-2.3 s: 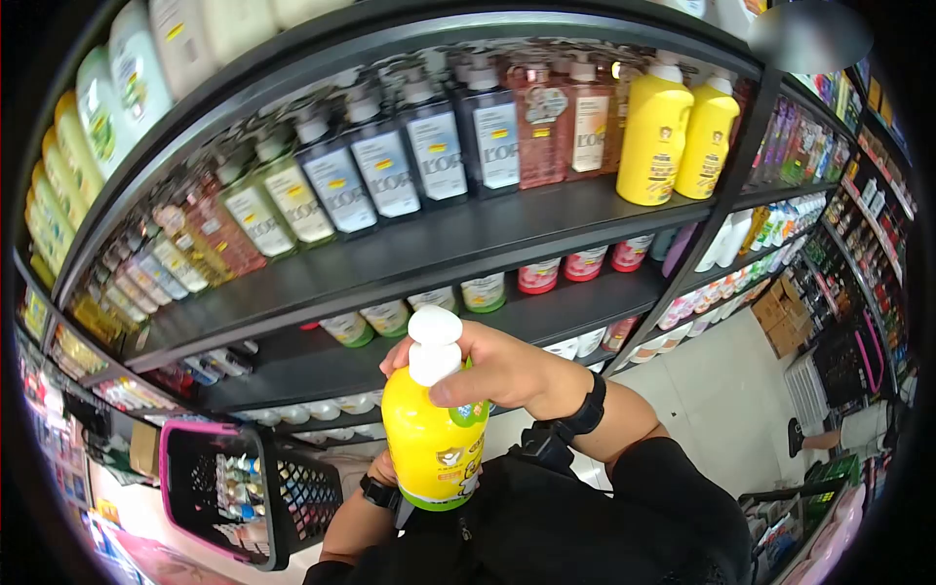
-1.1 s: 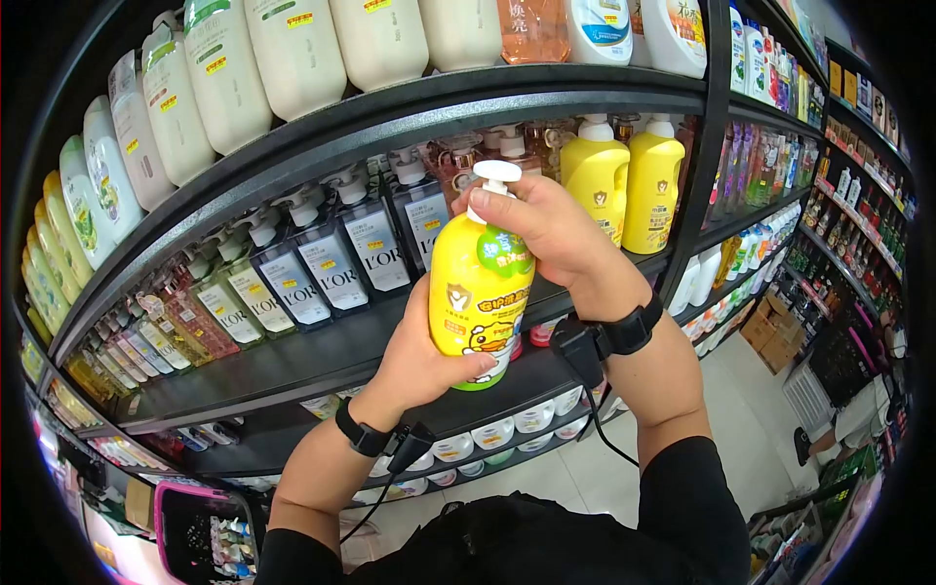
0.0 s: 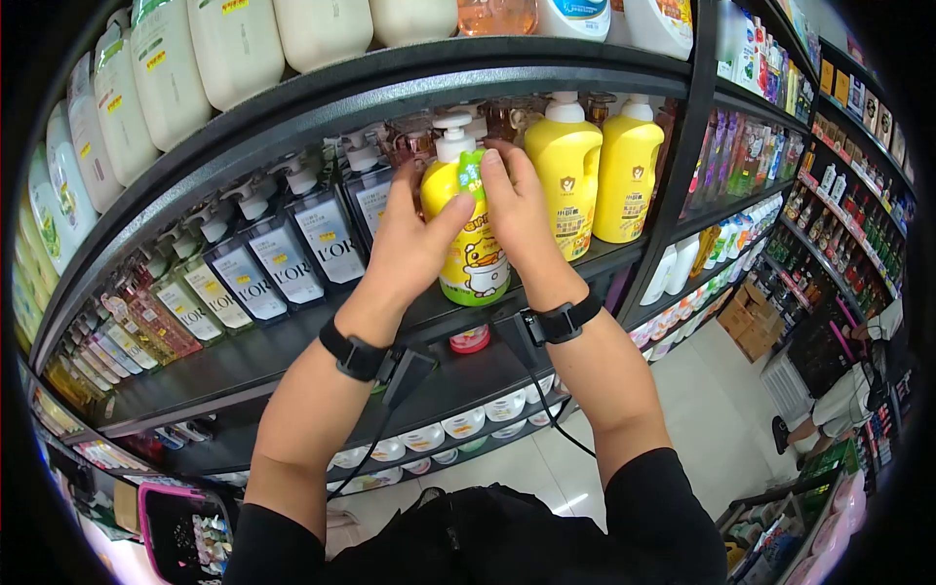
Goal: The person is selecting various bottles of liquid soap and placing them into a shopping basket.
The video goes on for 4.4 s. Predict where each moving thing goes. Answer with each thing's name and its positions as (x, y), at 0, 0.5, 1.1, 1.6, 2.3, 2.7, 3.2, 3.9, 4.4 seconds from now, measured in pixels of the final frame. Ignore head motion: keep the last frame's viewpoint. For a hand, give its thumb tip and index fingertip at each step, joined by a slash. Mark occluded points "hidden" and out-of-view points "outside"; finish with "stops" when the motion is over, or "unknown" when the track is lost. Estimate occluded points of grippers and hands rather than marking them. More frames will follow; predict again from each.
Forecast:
yellow pump bottle with duck label: (467, 222) (468, 221) (468, 217) (483, 208) (484, 204) (478, 216) stops
left hand: (467, 197)/(432, 158) (441, 168)/(444, 156) (487, 278)/(447, 220) (499, 262)/(469, 220) (497, 271)/(452, 223) (467, 437)/(464, 408) (355, 581)/(342, 571) outside outside
right hand: (488, 155)/(487, 148) (502, 160)/(487, 160) (534, 417)/(543, 394) (580, 534)/(585, 536) (564, 500)/(567, 506) (561, 514)/(564, 517) (508, 483)/(513, 488) (283, 540)/(287, 535) (217, 567)/(222, 564)

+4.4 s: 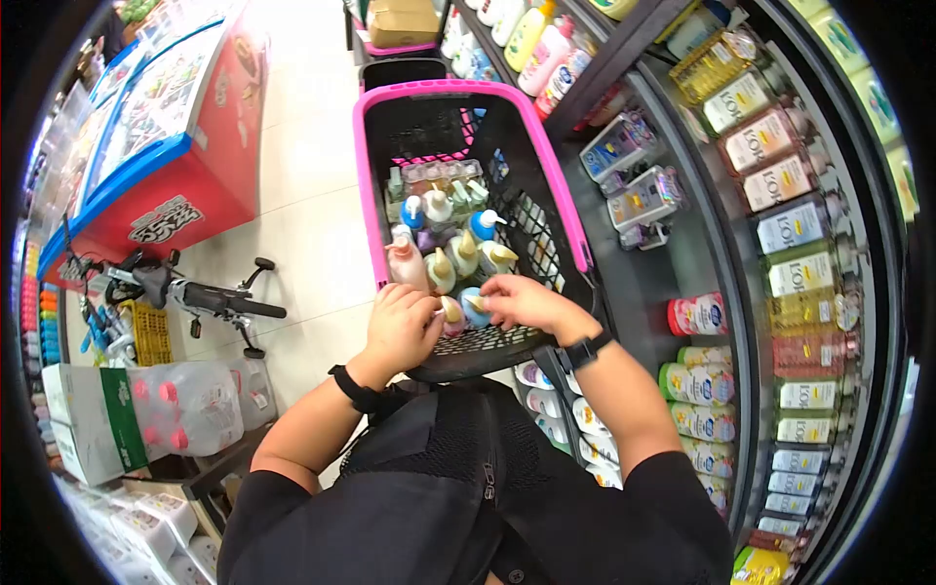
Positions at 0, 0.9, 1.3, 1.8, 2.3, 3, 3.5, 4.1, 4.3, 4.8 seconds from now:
pale peach pump bottle: (407, 263) (407, 263) (406, 273) (400, 266) (406, 268) (437, 245) (503, 289) (528, 332) (547, 343) (540, 358)
left hand: (440, 317)/(436, 310) (441, 309)/(438, 303) (445, 312)/(441, 310) (439, 318)/(434, 316) (441, 314)/(437, 311) (436, 315)/(432, 311) (442, 317)/(441, 304) (487, 368)/(495, 294) (500, 381)/(504, 306) (491, 382)/(510, 325)
right hand: (484, 303)/(481, 298) (443, 310)/(442, 310) (405, 275)/(403, 279) (385, 294)/(379, 250) (401, 295)/(398, 283) (458, 233)/(448, 228) (529, 297)/(515, 276) (580, 386)/(572, 329) (600, 410)/(601, 335) (568, 404)/(583, 362)

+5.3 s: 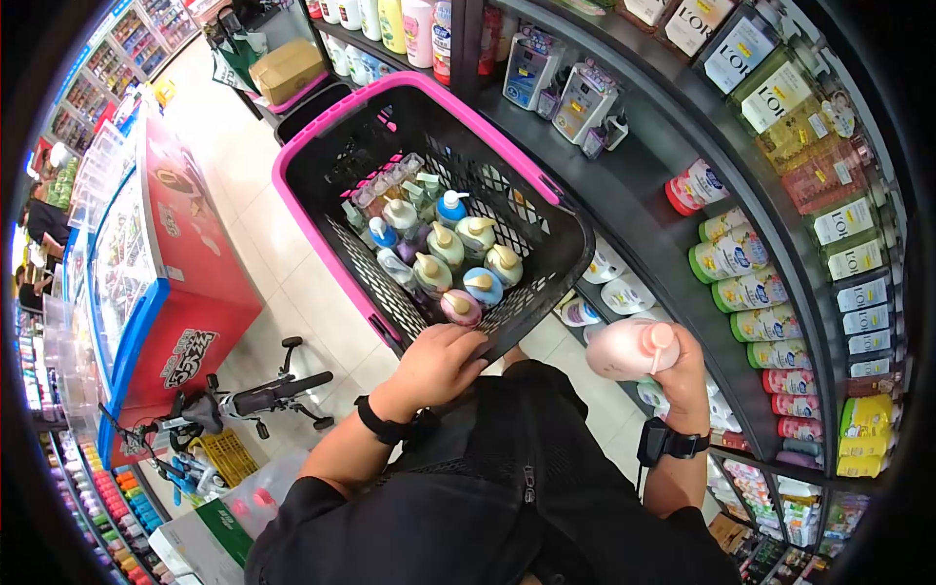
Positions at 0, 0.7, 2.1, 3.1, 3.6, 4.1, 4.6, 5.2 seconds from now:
pale peach pump bottle: (629, 350) (610, 349) (689, 415) (792, 440) (791, 445) (787, 438) (792, 450) (790, 449)
left hand: (483, 367)/(487, 342) (493, 366)/(485, 347) (511, 363)/(497, 341) (569, 290)/(544, 251) (745, 402)/(746, 401) (771, 444)/(780, 429) (779, 457)/(788, 439) (732, 434)/(727, 424)
right hand: (636, 364)/(650, 333) (621, 364)/(630, 340) (686, 427)/(693, 407) (790, 447)/(799, 439) (799, 441)/(806, 435) (744, 483)/(744, 478) (608, 546)/(605, 548) (676, 486)/(676, 488)

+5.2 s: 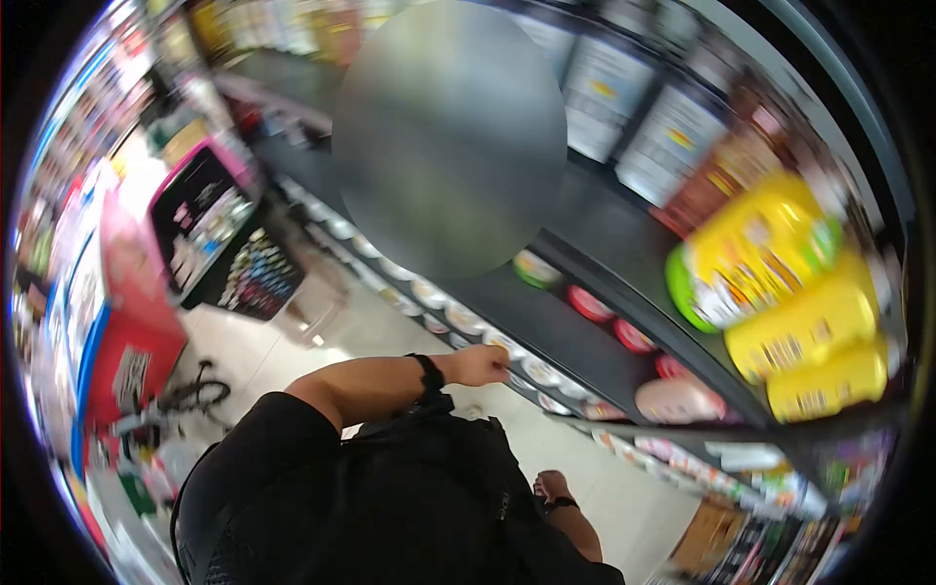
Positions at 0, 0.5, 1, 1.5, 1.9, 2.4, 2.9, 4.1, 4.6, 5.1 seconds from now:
pink bottle with gold pump: hidden hidden (208, 272) (242, 284) (244, 286) (215, 271) (159, 213) (402, 309) (608, 380) (650, 374)
left hand: (507, 380)/(505, 369) (265, 309)/(269, 308) (202, 257)/(209, 251) (237, 284)/(234, 284) (240, 290)/(237, 288) (211, 274)/(211, 272) (161, 206)/(157, 216) (370, 343)/(414, 321) (565, 399)/(595, 370) (619, 392)/(638, 353)
right hand: (535, 475)/(535, 478) (455, 389)/(458, 392) (377, 341)/(385, 339) (421, 411)/(421, 413) (410, 390)/(407, 392) (430, 400)/(435, 408) (297, 260)/(303, 246) (388, 325)/(440, 286) (593, 387)/(630, 373) (643, 380)/(669, 377)

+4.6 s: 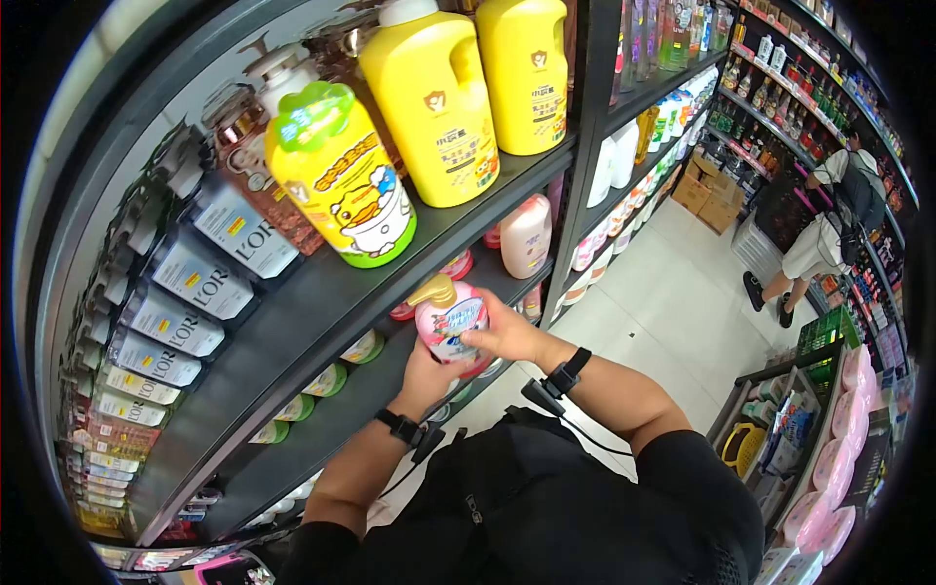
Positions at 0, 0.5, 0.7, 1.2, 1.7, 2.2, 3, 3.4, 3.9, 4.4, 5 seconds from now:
pink bottle with gold pump: (455, 325) (472, 273) stops
light blue bottle with gold pump: (317, 579) (317, 579) (317, 579) (317, 579) (317, 579) (317, 579) (317, 579) (317, 579) (317, 576) outside outside
left hand: (473, 363)/(454, 326) (490, 302)/(460, 272) (486, 304)/(457, 281) (491, 296)/(459, 271) (483, 309)/(449, 289) (393, 486)/(387, 483) outside outside outside/(310, 573) outside outside
right hand: (460, 340)/(465, 293) (478, 279)/(490, 247) (511, 322)/(520, 298) (627, 469)/(628, 476) (605, 426)/(609, 430) (544, 431)/(551, 430) (406, 496)/(407, 488) (498, 477)/(504, 478) (451, 512)/(457, 509) (370, 482)/(371, 473) outside

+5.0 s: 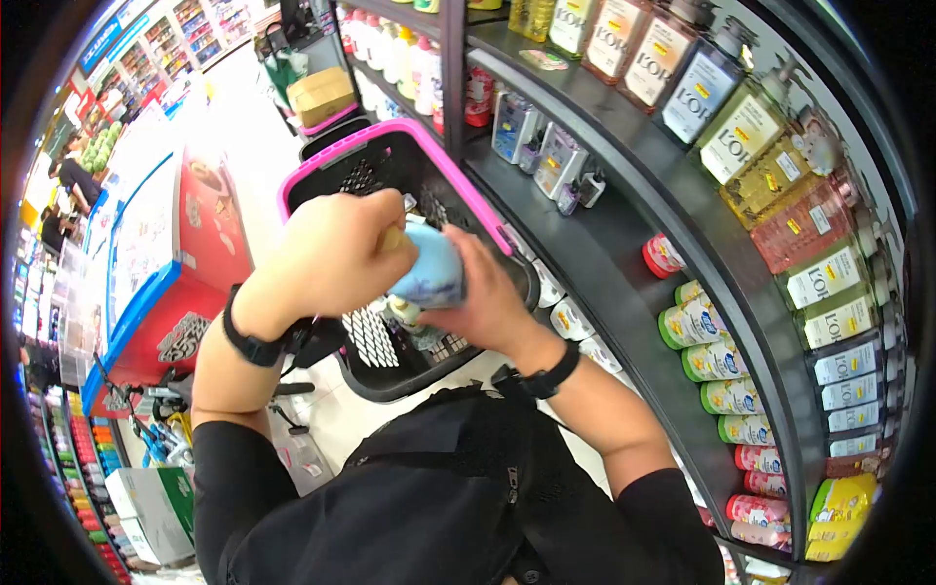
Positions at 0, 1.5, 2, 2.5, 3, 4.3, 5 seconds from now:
light blue bottle with gold pump: (426, 266) (755, 513) (760, 501) (746, 495) (749, 498) (750, 489) (750, 489)
left hand: (401, 251)/(386, 233) (714, 517)/(732, 501) (723, 505)/(740, 485) (721, 500)/(737, 472) (725, 498)/(739, 471) (452, 291)/(448, 276) (397, 311)/(402, 301)
right hand: (424, 316)/(451, 226) (738, 522)/(761, 508) (747, 507)/(764, 501) (605, 566)/(605, 569) (605, 565)/(603, 569) (589, 459)/(590, 459) (575, 496)/(575, 503)

